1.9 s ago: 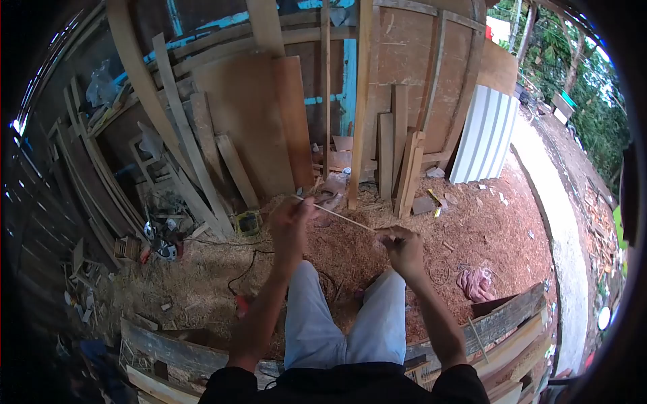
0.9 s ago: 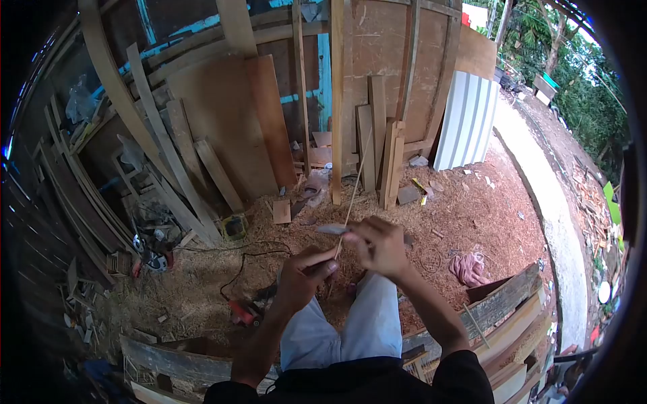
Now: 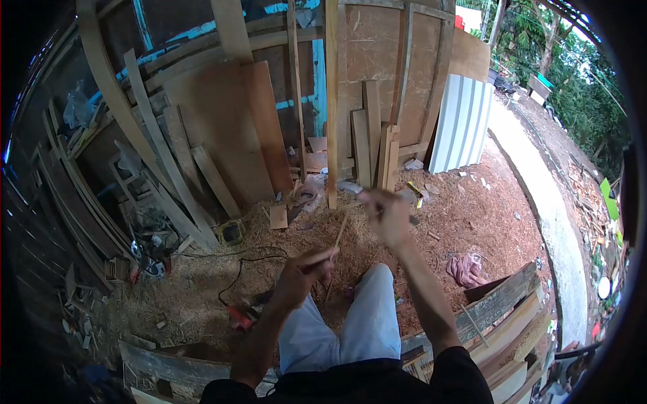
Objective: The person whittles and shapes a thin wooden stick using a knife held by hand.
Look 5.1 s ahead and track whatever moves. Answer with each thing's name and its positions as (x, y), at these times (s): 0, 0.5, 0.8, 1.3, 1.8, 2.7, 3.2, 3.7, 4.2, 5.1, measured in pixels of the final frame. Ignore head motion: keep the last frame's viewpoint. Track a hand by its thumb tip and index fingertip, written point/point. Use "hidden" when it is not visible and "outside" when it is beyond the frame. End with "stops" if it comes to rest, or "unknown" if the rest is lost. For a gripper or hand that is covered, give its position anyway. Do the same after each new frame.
thin wooden stick: (347, 214) (343, 207) (346, 212) (345, 208) (353, 212) (347, 218) (338, 212) (340, 208) (332, 227) (339, 215)
knife with dark handle: (372, 196) (351, 226) (356, 224) (368, 206) (376, 199) (366, 207) (342, 219) (328, 235) (352, 218) (324, 237)
left hand: (329, 265)/(334, 248) (326, 266)/(333, 249) (325, 270)/(331, 252) (325, 268)/(331, 250) (331, 265)/(337, 248) (311, 254)/(318, 244) (306, 250)/(312, 241) (311, 248)/(315, 239) (303, 255)/(309, 243) (311, 246)/(315, 236)
right hand: (367, 201)/(363, 197) (351, 225)/(350, 223) (350, 234)/(351, 228) (362, 213)/(358, 213) (367, 199)/(366, 198) (369, 208)/(364, 215) (352, 226)/(348, 226) (339, 241)/(335, 234) (358, 222)/(352, 225) (333, 242)/(334, 237)

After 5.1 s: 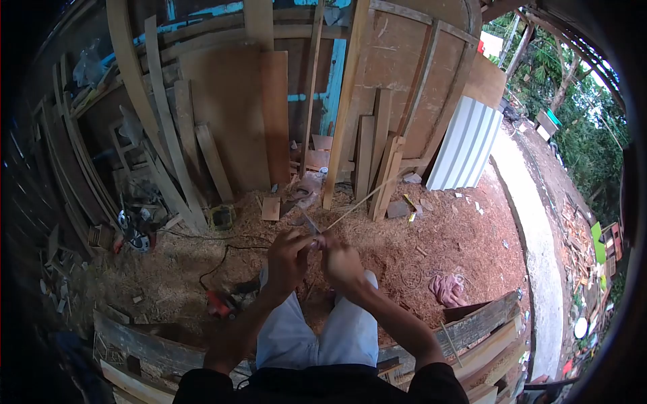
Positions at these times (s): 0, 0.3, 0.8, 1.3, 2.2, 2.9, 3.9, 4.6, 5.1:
thin wooden stick: (342, 216) (302, 195) (316, 215) (316, 219) (338, 211) (330, 216) (353, 240) (338, 238) (333, 234)
knife with dark handle: (321, 236) (350, 226) (364, 214) (374, 179) (345, 214) (387, 188) (385, 192) (366, 209) (359, 216)
left hand: (309, 243)/(314, 234) (319, 224)/(323, 219) (310, 223)/(314, 206) (313, 229)/(325, 221) (328, 236)/(335, 212) (321, 234)/(327, 216) (339, 261)/(347, 239) (333, 250)/(343, 231) (328, 248)/(332, 228)
right hand: (331, 243)/(332, 238) (336, 219)/(341, 219) (354, 214)/(356, 211) (367, 186)/(365, 182) (352, 218)/(353, 211) (380, 187)/(385, 192) (380, 197)/(384, 197) (366, 208)/(365, 206) (362, 214)/(364, 217)

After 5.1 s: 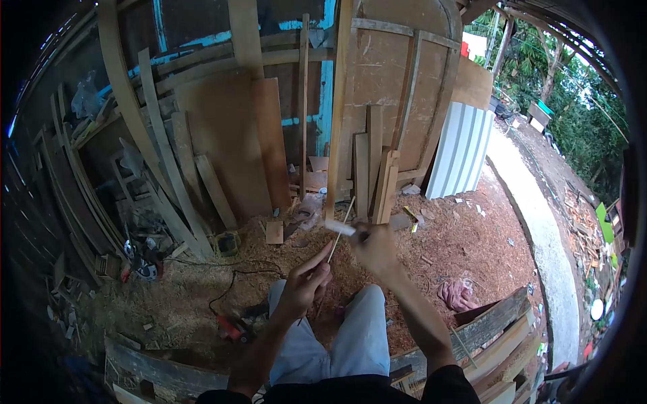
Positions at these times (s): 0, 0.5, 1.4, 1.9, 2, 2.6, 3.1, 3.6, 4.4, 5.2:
thin wooden stick: (332, 252) (330, 249) (319, 257) (325, 256) (329, 259) (335, 266) (329, 262) (332, 261) (324, 269) (322, 279)
knife with dark handle: (356, 233) (359, 225) (340, 248) (345, 243) (349, 234) (362, 227) (368, 221) (352, 247) (377, 222) (364, 236)
left hand: (328, 266)/(331, 247) (329, 266)/(334, 244) (322, 264)/(322, 249) (323, 268)/(326, 254) (328, 272)/(331, 258) (332, 280)/(334, 261) (325, 276)/(331, 258) (329, 276)/(333, 255) (319, 288)/(325, 270) (322, 273)/(329, 261)
right hand: (358, 231)/(360, 234) (362, 219)/(362, 218) (340, 243)/(339, 239) (349, 241)/(350, 241) (353, 231)/(354, 230) (361, 228)/(363, 226) (366, 226)/(368, 227) (351, 241)/(353, 240) (371, 226)/(376, 227) (337, 238)/(341, 248)

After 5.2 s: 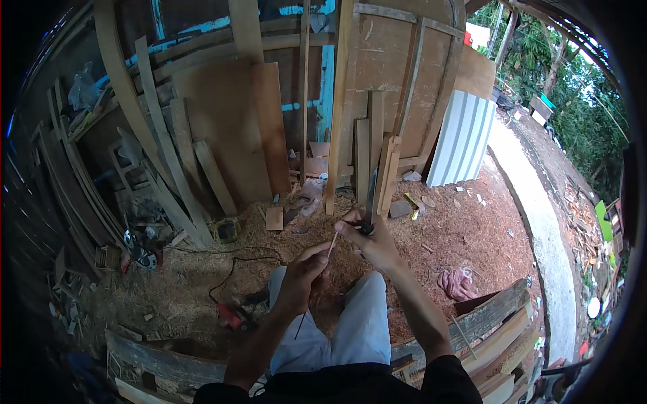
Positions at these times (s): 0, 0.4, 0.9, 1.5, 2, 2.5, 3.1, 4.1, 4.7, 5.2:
thin wooden stick: (325, 265) (327, 268) (324, 265) (316, 256) (321, 250) (320, 243) (322, 242) (315, 239) stops
knife with dark handle: (368, 220) (346, 244) (346, 243) (382, 204) (366, 211) (356, 223) (357, 220) (348, 214) (340, 224) (344, 221)
left hand: (324, 258)/(332, 246) (329, 263)/(333, 244) (327, 258)/(327, 241) (315, 260)/(317, 246) (314, 262)/(317, 256) (310, 252)/(312, 248) (312, 252)/(311, 250) (304, 251)/(300, 251) (306, 248)/(302, 248) (309, 249)/(307, 248)
right hand: (340, 222)/(344, 233) (348, 239)/(346, 234) (348, 237)/(349, 237) (366, 207)/(371, 211) (350, 211)/(349, 222) (356, 229)/(354, 235) (357, 224)/(355, 236) (340, 232)/(340, 233) (344, 226)/(344, 234) (338, 232)/(336, 236)

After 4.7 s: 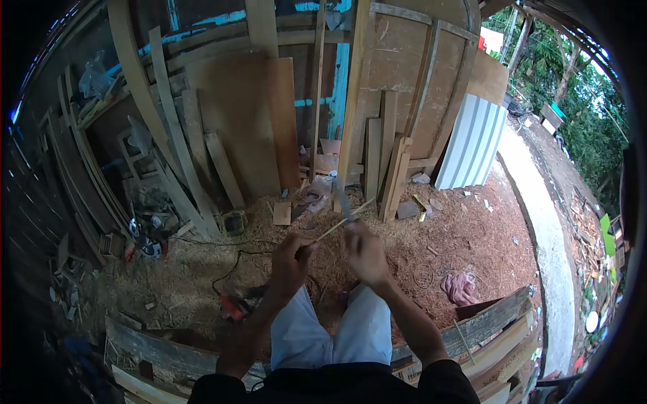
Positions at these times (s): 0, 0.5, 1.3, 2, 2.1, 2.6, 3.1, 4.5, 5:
thin wooden stick: (326, 234) (329, 234) (335, 227) (334, 234) (335, 236) (336, 230) (331, 231) (330, 229) (340, 226)
knife with dark handle: (351, 221) (355, 218) (329, 238) (350, 228) (360, 219) (349, 226) (351, 232) (347, 229) (352, 224)
right hand: (355, 223)/(354, 231) (349, 228)/(346, 232) (341, 238)/(342, 241) (356, 236)/(356, 232) (353, 240)/(353, 237) (359, 232)/(360, 231) (354, 231)/(355, 236) (351, 233)/(352, 235) (343, 245)/(341, 238)

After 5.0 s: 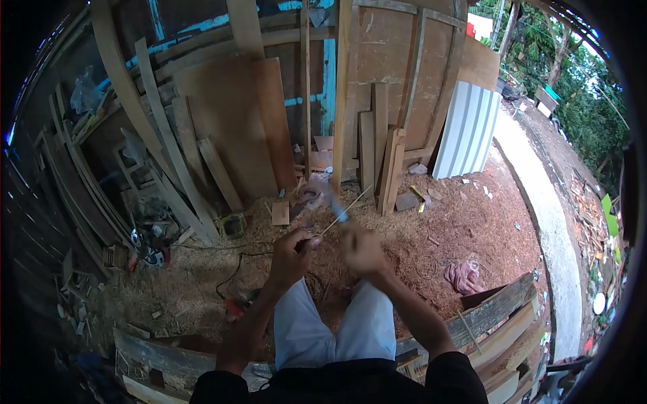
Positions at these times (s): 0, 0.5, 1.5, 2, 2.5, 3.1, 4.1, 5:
thin wooden stick: (332, 224) (334, 221) (330, 223) (328, 229) (351, 217) (334, 186) (324, 176) (365, 187)
knife with dark handle: (345, 221) (348, 217) (353, 214) (347, 215) (387, 206) (398, 229) (381, 215) (373, 193)
left hand: (316, 239)/(315, 241) (318, 237)/(318, 236) (313, 238)/(316, 240) (315, 242)/(314, 241) (336, 227)/(333, 222) (324, 196)/(321, 195) (321, 186)/(323, 185) (344, 216)/(350, 216)
right hand: (337, 243)/(334, 236) (343, 237)/(340, 234) (346, 231)/(345, 228) (353, 226)/(350, 225) (373, 204)/(373, 217) (384, 223)/(383, 223) (376, 217)/(374, 217) (370, 185)/(364, 190)

